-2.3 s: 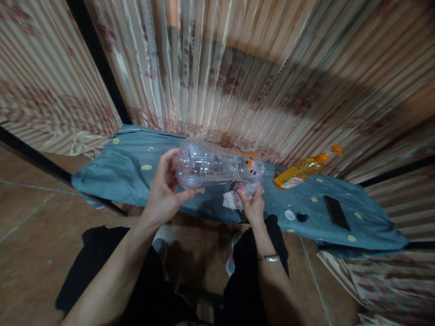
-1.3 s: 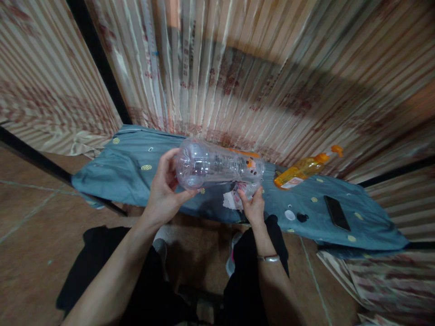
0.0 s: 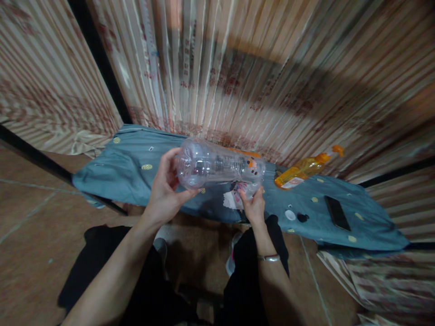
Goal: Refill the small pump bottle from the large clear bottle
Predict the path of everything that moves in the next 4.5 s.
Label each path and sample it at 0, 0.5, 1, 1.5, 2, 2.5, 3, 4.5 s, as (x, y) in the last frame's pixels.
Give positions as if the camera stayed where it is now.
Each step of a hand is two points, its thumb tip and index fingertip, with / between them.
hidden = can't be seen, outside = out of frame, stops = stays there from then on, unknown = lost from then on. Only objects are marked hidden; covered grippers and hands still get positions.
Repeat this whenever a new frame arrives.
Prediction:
left hand: (206, 191)/(184, 152) (207, 190)/(185, 151) (206, 190)/(186, 150) (206, 190)/(186, 149) (207, 190)/(187, 148) (207, 190)/(187, 147) (207, 189)/(188, 145) (208, 188)/(186, 142)

